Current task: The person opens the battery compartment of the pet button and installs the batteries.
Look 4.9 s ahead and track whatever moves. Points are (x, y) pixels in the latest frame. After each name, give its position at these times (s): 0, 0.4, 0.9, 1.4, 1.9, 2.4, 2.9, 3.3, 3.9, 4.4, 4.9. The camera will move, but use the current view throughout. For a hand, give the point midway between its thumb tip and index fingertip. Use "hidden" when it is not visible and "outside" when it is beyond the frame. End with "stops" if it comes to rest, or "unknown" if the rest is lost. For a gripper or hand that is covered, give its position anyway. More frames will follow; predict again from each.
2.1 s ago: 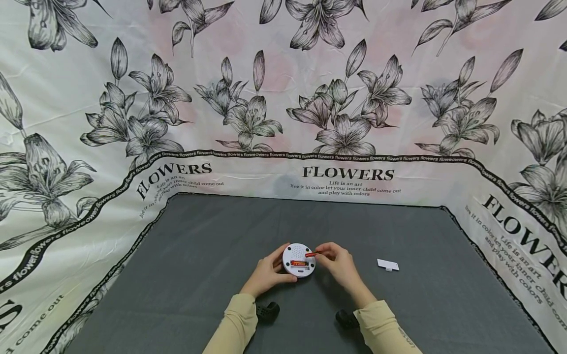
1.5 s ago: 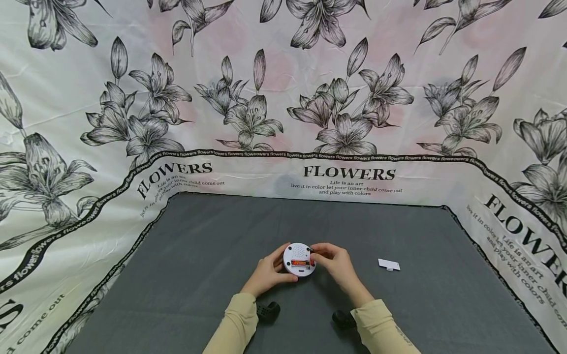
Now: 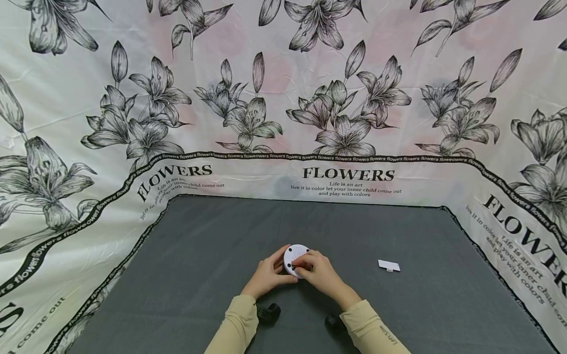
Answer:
right hand: (298, 266) (298, 265) (300, 266) (301, 268) (302, 267) (301, 268) (328, 258) (352, 260) (389, 255) (395, 261) (397, 264)

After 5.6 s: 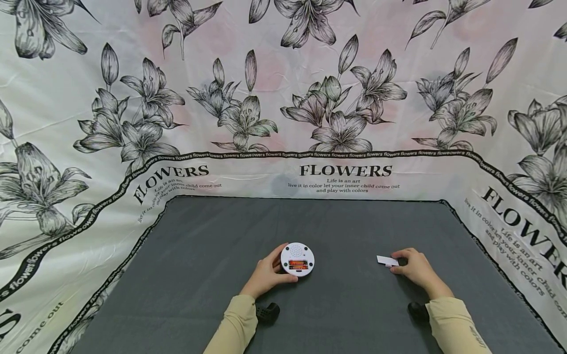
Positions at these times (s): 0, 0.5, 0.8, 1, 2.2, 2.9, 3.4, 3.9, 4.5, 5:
white battery cover: (388, 261) (387, 262) (387, 262) (387, 263) (376, 256) (349, 256) (335, 252) (322, 252) (309, 260) (301, 263)
right hand: (395, 263) (395, 266) (396, 266) (396, 266) (381, 259) (355, 259) (342, 255) (329, 255) (317, 261) (309, 265)

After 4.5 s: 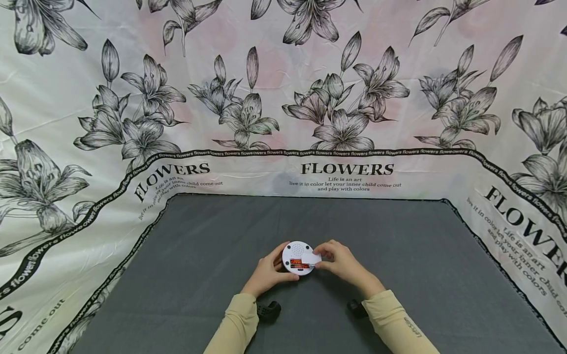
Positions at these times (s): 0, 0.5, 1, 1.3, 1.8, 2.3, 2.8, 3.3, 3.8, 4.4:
white battery cover: (311, 259) (302, 262) stops
right hand: (318, 259) (310, 264) (308, 265) (308, 266) (308, 266) (308, 265) (308, 265) (308, 264) (310, 259) (311, 255)

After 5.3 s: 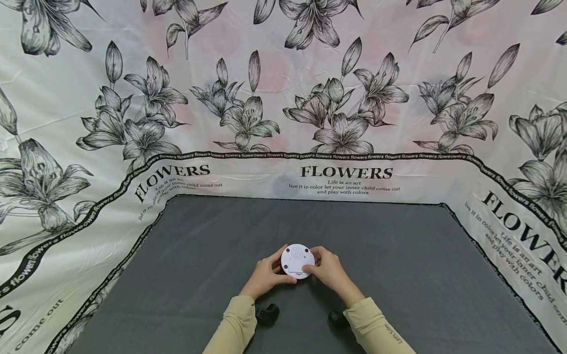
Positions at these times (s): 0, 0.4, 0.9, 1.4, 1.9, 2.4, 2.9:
round pink and white pet button: (298, 262) (298, 261) (300, 259) (306, 250) (311, 234) (308, 249) (307, 257)
white battery cover: (299, 268) (299, 269) (300, 267) (306, 258) hidden hidden hidden
left hand: (296, 259) (296, 260) (298, 262) (299, 246) (303, 234) (305, 247) (307, 255)
right hand: (311, 259) (311, 259) (312, 261) (319, 246) (323, 237) (317, 248) (316, 257)

